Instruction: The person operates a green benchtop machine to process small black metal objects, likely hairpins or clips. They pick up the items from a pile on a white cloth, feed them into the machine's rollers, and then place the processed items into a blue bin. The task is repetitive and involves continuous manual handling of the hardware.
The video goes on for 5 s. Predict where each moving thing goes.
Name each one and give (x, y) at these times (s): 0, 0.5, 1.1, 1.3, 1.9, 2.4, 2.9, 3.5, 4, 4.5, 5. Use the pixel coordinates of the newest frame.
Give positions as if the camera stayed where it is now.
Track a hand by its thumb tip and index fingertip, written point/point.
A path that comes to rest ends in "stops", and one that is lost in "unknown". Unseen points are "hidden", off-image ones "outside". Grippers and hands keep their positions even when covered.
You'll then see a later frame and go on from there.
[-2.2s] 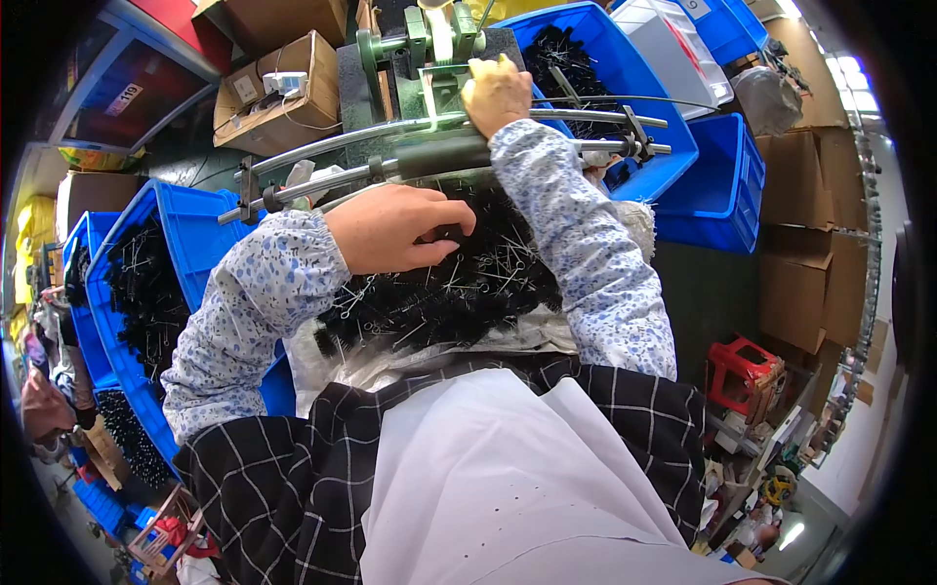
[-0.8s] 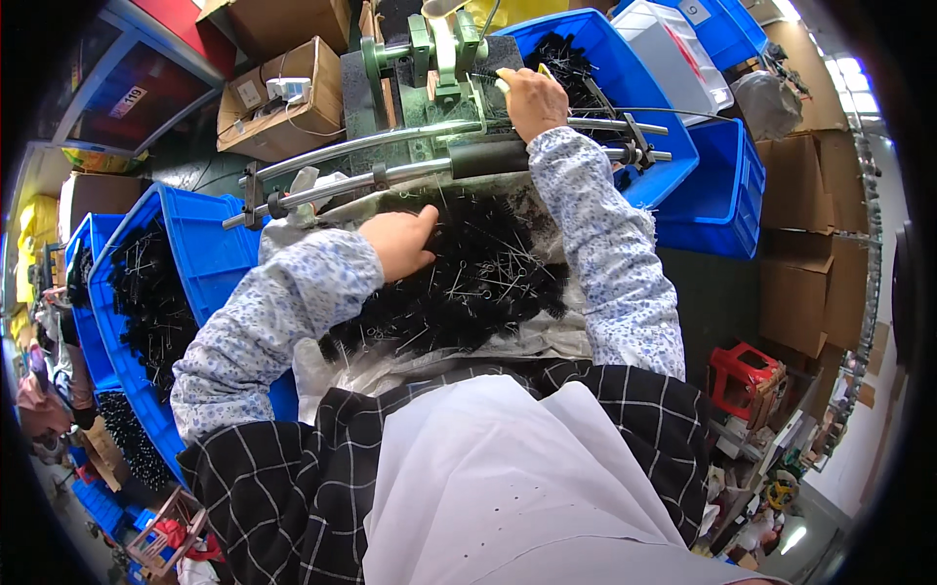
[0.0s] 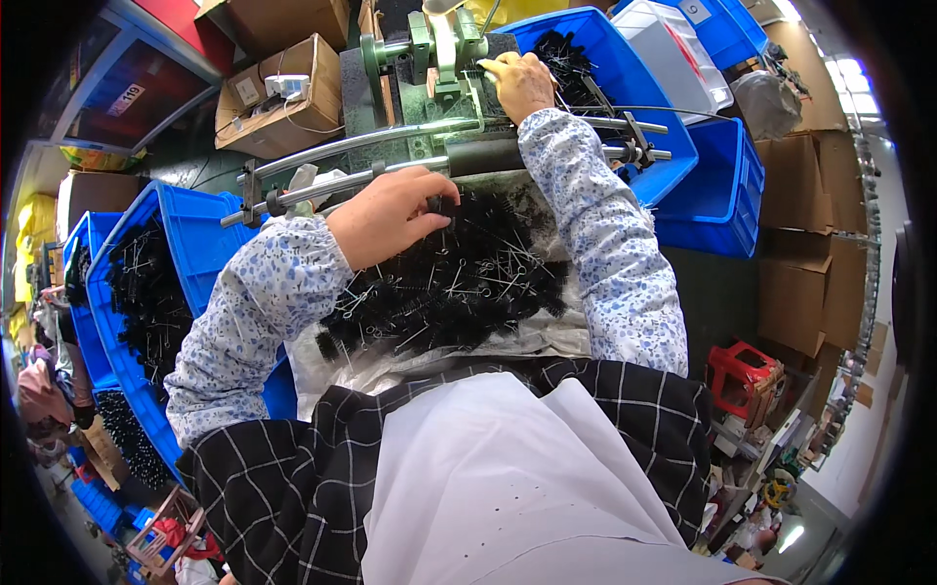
sliding carriage with black grip: (485, 156) (440, 161) (501, 157) (499, 157) (488, 157) (487, 157) (472, 158) (489, 155) stops
black bristle brush with wire stem: (479, 69) (456, 75) (503, 73) (575, 44) hidden hidden hidden hidden hidden hidden hidden
black bristle brush with wire stem: (444, 206) (433, 202) (442, 187) (439, 176) (485, 73) (475, 70) (478, 75) (487, 74) hidden hidden hidden
black bristle brush with wire stem: hidden hidden hidden hidden hidden hidden (431, 207) (423, 186) (465, 135) (479, 75) (473, 71)
left hand: (440, 225)/(449, 201) (432, 219)/(441, 192) (435, 198)/(434, 173) (442, 191)/(441, 166) (431, 236)/(456, 222) (433, 244)/(449, 225) (422, 221)/(437, 196) (414, 199)/(421, 178) (464, 152)/(463, 126) (461, 241)/(479, 212) (464, 241)/(488, 223)
right hand: (492, 75)/(485, 62) (468, 88)/(472, 76) (527, 70)/(519, 66) (580, 56)/(575, 43) (500, 79)/(497, 72) (488, 79)/(481, 70) (491, 89)/(497, 71) (511, 78)/(513, 71) (506, 117)/(498, 103) (499, 79)/(489, 68) (493, 79)/(481, 68)

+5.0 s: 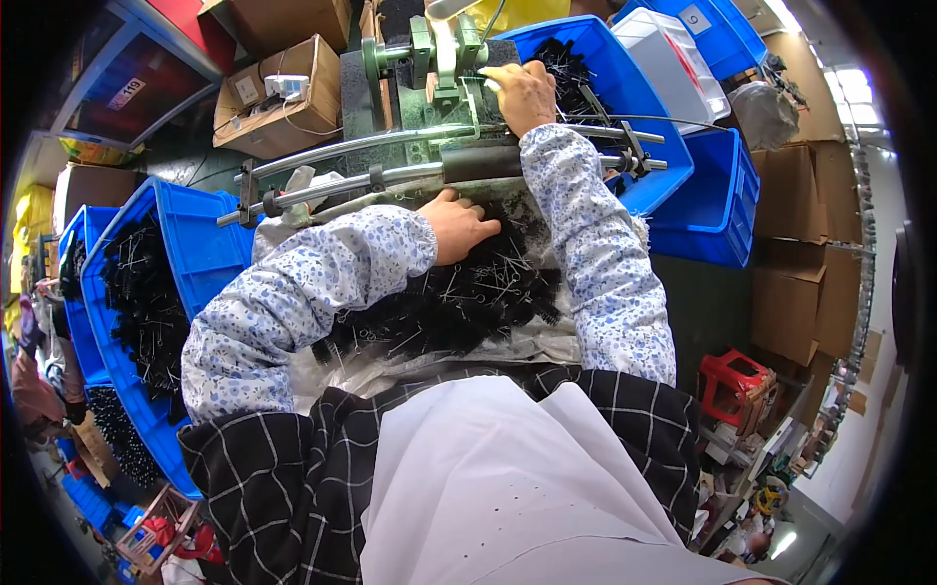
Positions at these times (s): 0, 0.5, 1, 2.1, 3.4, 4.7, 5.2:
black bristle brush with wire stem: hidden hidden (471, 232) (480, 79) (479, 76) hidden hidden
black bristle brush with wire stem: hidden hidden hidden hidden (477, 199) (476, 82) (475, 76)
left hand: (460, 246)/(484, 229) (455, 255)/(466, 236) (463, 246)/(474, 223) (485, 236)/(516, 215) (465, 206)/(483, 182) (475, 254)/(492, 232) (473, 245)/(489, 223)
right hand: (493, 85)/(482, 73) (491, 93)/(497, 79) (497, 91)/(501, 78) (496, 85)/(491, 75) (493, 89)/(498, 81) (492, 89)/(490, 77) (489, 84)/(484, 71)

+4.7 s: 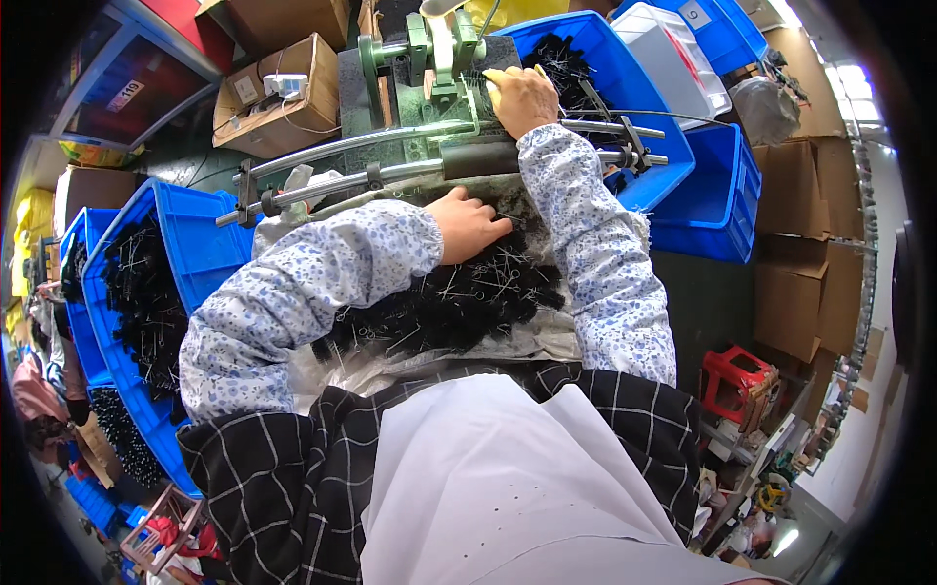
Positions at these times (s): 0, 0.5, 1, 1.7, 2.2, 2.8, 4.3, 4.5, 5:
sliding carriage with black grip: (482, 161) (484, 160) (469, 159) (505, 157) (502, 161) (485, 159) (495, 161) (495, 161) (480, 160)
black bristle brush with wire stem: (477, 79) (475, 73) (475, 75) (501, 74) hidden hidden hidden hidden hidden
black bristle brush with wire stem: hidden hidden (472, 224) (475, 172) (476, 114) (476, 72) hidden hidden hidden
black bristle brush with wire stem: hidden hidden hidden hidden hidden hidden (465, 161) (479, 136) (475, 77)
left hand: (476, 251)/(493, 229) (474, 242)/(489, 220) (459, 233)/(475, 213) (470, 185)/(478, 161) (466, 146)/(468, 115) (439, 280)/(460, 261) (462, 176)/(470, 158) (466, 152)/(467, 124) (468, 245)/(477, 216)
right hand: (493, 86)/(491, 74) (490, 81)/(485, 68) (492, 91)/(495, 72) (530, 69)/(523, 65) (495, 124)/(486, 112) (494, 80)/(485, 69) (542, 77)/(542, 58) (495, 139)/(486, 118) (491, 82)/(488, 70)

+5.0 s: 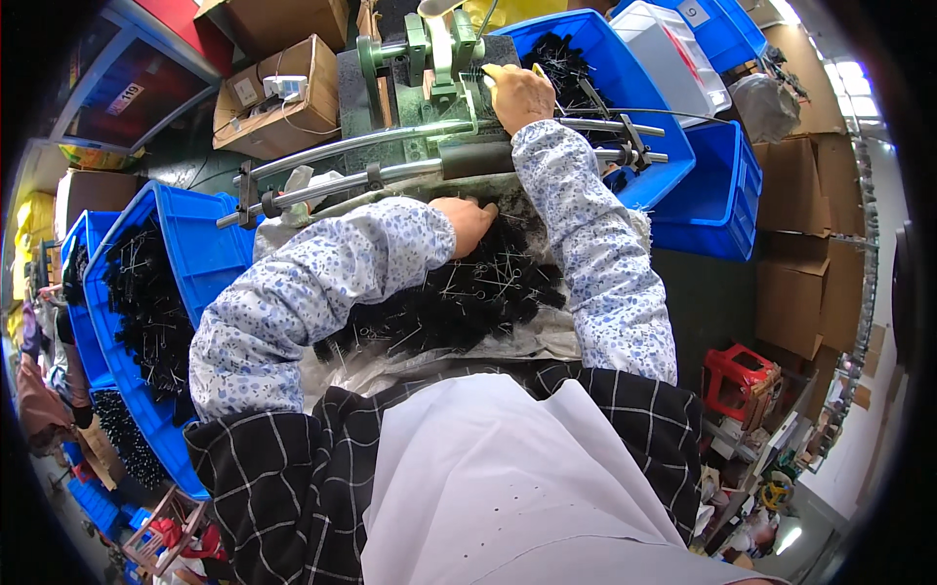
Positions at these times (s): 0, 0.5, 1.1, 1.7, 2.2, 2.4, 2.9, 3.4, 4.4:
sliding carriage with black grip: (480, 159) (481, 159) (436, 164) (499, 160) (489, 158) (482, 158) (483, 159) (486, 156) (498, 156)
black bristle brush with wire stem: (474, 76) (478, 70) (449, 78) (564, 40) hidden hidden hidden hidden hidden
black bristle brush with wire stem: hidden hidden hidden (465, 176) (487, 78) (477, 75) (475, 75) (490, 74) (506, 72)
black bristle brush with wire stem: hidden hidden hidden hidden hidden hidden (472, 241) (472, 233) (456, 174)
left hand: (469, 244)/(478, 216) (459, 238)/(479, 209) (459, 253)/(474, 225) (466, 190)/(475, 168) (472, 240)/(484, 190) (466, 281)/(486, 255) (470, 261)/(484, 235) (470, 254)/(486, 229) (447, 188)/(470, 162)
right hand: (491, 81)/(487, 70) (491, 82)/(498, 59) (464, 89)/(469, 77) (569, 60)/(570, 48) (500, 86)/(500, 74) (492, 82)/(492, 70) (489, 82)/(487, 71) (502, 89)/(513, 67) (538, 64)/(535, 60)

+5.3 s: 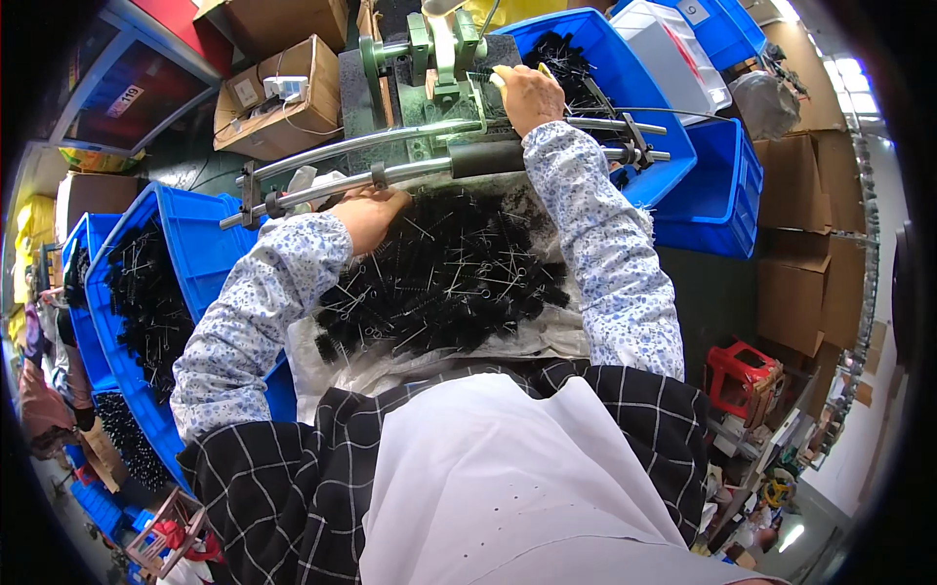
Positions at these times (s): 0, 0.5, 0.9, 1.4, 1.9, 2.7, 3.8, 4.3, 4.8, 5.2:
sliding carriage with black grip: (489, 158) (489, 158) (451, 160) (499, 156) (501, 159) (491, 158) stops
black bristle brush with wire stem: (482, 78) (483, 70) (462, 75) (497, 75) hidden hidden hidden hidden hidden hidden
black bristle brush with wire stem: hidden hidden (419, 196) (401, 173) (456, 147) (481, 75) (496, 75) hidden hidden hidden
black bristle brush with wire stem: hidden hidden hidden hidden hidden (405, 249) (397, 178) (446, 162) (491, 74) (484, 76)
left hand: (378, 225)/(402, 198) (400, 229)/(399, 199) (416, 214)/(422, 191) (394, 187)/(406, 161) (448, 158)/(450, 135) (400, 258)/(400, 236) (395, 192)/(396, 168) (448, 175)/(447, 152) (420, 252)/(420, 223) (418, 265)/(422, 240)
right hand: (498, 79)/(497, 71) (499, 81)/(503, 63) (473, 88)/(479, 75) (516, 82)/(520, 71) (516, 103)/(515, 91) (495, 77)/(490, 66) (513, 81)/(517, 70) (521, 106)/(513, 86) (504, 83)/(502, 71) (504, 81)/(495, 69)

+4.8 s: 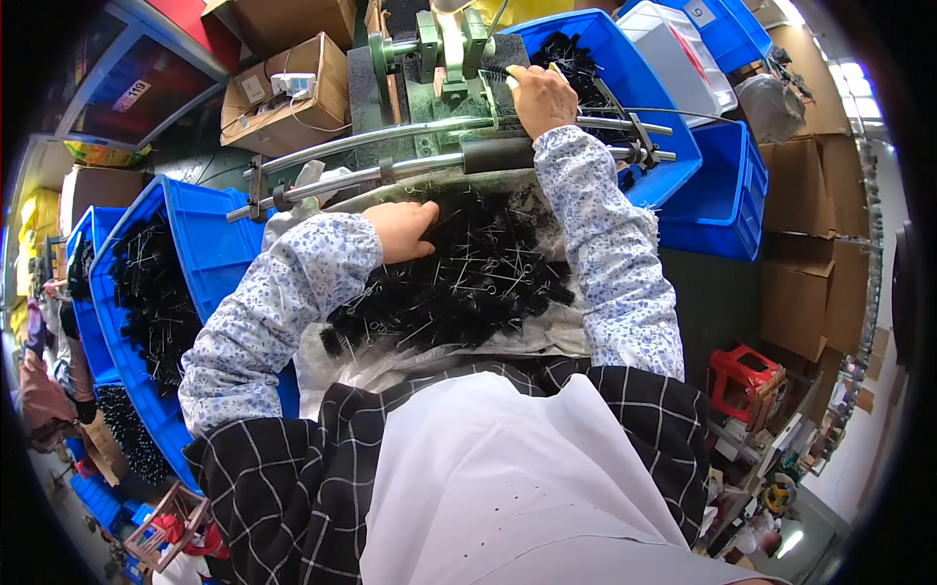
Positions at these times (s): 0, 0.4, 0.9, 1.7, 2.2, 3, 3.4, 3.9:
sliding carriage with black grip: (501, 155) (499, 155) (500, 156) (510, 154) (508, 156) (497, 156) (500, 155) (451, 159)
black bristle brush with wire stem: hidden (429, 244) (396, 178) (435, 170) (471, 152) (490, 74) (505, 74) (462, 76)
left hand: (427, 249)/(426, 220) (424, 262)/(428, 236) (418, 200)/(414, 176) (428, 181)/(440, 160) (467, 168)/(467, 142) (444, 239)/(451, 216) (426, 203)/(434, 178) (426, 193)/(431, 166)
right hand: (511, 82)/(509, 70) (511, 80)/(502, 69) (515, 87)/(521, 69) (533, 69)/(530, 65) (485, 150)/(475, 147) (507, 78)/(499, 68) (517, 88)/(524, 69) (473, 88)/(478, 75)

